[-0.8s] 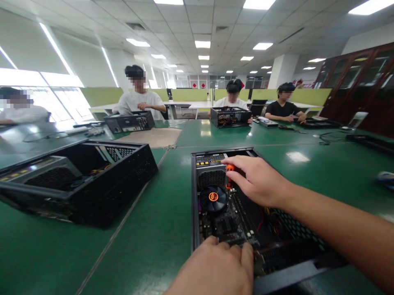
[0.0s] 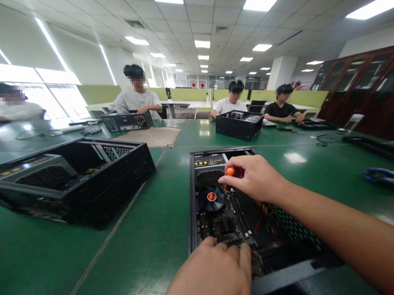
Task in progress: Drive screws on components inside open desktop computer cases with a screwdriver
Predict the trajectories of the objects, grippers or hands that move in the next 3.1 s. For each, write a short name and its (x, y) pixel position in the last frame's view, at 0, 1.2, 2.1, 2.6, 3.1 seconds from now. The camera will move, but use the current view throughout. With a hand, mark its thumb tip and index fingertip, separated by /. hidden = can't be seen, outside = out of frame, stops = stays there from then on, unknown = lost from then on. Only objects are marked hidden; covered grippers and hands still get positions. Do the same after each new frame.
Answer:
orange-handled screwdriver: (229, 176) (207, 186) hidden hidden hidden
black computer case with orange-label fan: (247, 217) (247, 217) (247, 217) (257, 220) (192, 130)
left hand: (239, 269)/(244, 260) (241, 269)/(244, 262) outside/(246, 275) outside/(250, 283) outside
right hand: (221, 180)/(227, 179) (203, 187)/(198, 183) unknown

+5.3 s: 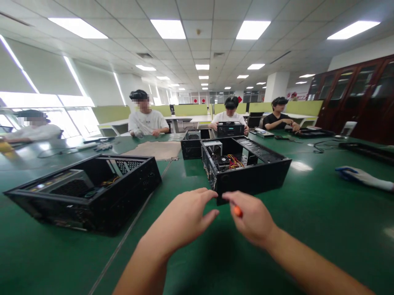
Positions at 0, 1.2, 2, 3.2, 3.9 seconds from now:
orange-handled screwdriver: (238, 211) (257, 265) (228, 212) (237, 206) (238, 213)
left hand: (217, 214)/(219, 199) (207, 230)/(216, 211) (204, 241)/(214, 220) (205, 241)/(215, 221) (207, 243)/(217, 222)
right hand: (233, 212)/(221, 203) (250, 266)/(236, 260) (229, 237)/(221, 205) (237, 212)/(228, 207) (233, 217)/(238, 217)

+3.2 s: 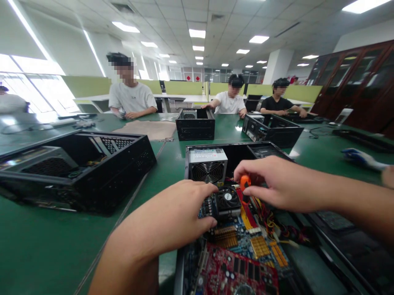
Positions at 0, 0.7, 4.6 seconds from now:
black computer case with teal fan: (271, 130) (271, 130) (235, 161)
left hand: (210, 220)/(220, 200) (212, 222)/(221, 201) (242, 187)/(241, 170)
right hand: (246, 191)/(236, 187) (238, 196)/(242, 196) (339, 181)/(321, 167)

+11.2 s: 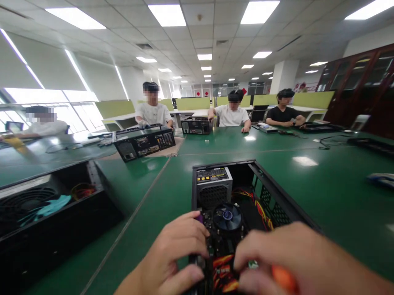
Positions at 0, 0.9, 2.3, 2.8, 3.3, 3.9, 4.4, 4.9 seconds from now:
orange-handled screwdriver: hidden hidden (219, 192) (232, 201) (231, 201) (232, 202) (224, 196) (200, 204)
black computer case with flame-patterned graphics card: (243, 225) (216, 242) (212, 248) (218, 240) (220, 239) (220, 240) (214, 246) (202, 247)
left hand: (201, 265)/(207, 253) (176, 259)/(169, 273) (174, 259)/(168, 275) (176, 258)/(169, 273) (176, 258)/(169, 271) (177, 257)/(169, 272) (175, 260)/(169, 273) (174, 260)/(168, 275)

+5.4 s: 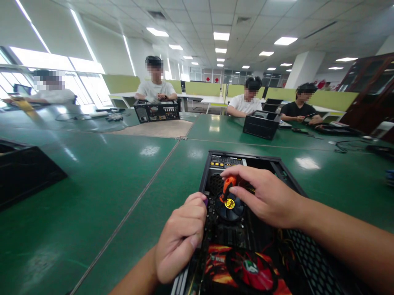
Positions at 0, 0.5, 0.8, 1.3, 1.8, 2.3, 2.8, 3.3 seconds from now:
orange-handled screwdriver: (228, 186) (228, 187) (227, 187) (226, 186) (311, 201) (284, 211) (277, 203) (241, 252)
black computer case with flame-patterned graphics card: (255, 227) (256, 227) (259, 227) (276, 236) (274, 218) (218, 195) (66, 177) (65, 182)
left hand: (205, 236)/(195, 252) (206, 237)/(194, 252) (205, 238)/(194, 252) (208, 235)/(194, 249) outside (257, 214)/(249, 195) (144, 166)/(132, 171) (234, 239)/(232, 240)
right hand: (232, 190)/(220, 181) (233, 191)/(219, 181) (224, 192)/(220, 184) (230, 181)/(219, 169) (315, 185)/(304, 184) (278, 196)/(267, 194) (267, 201)/(258, 195) (232, 262)/(232, 256)

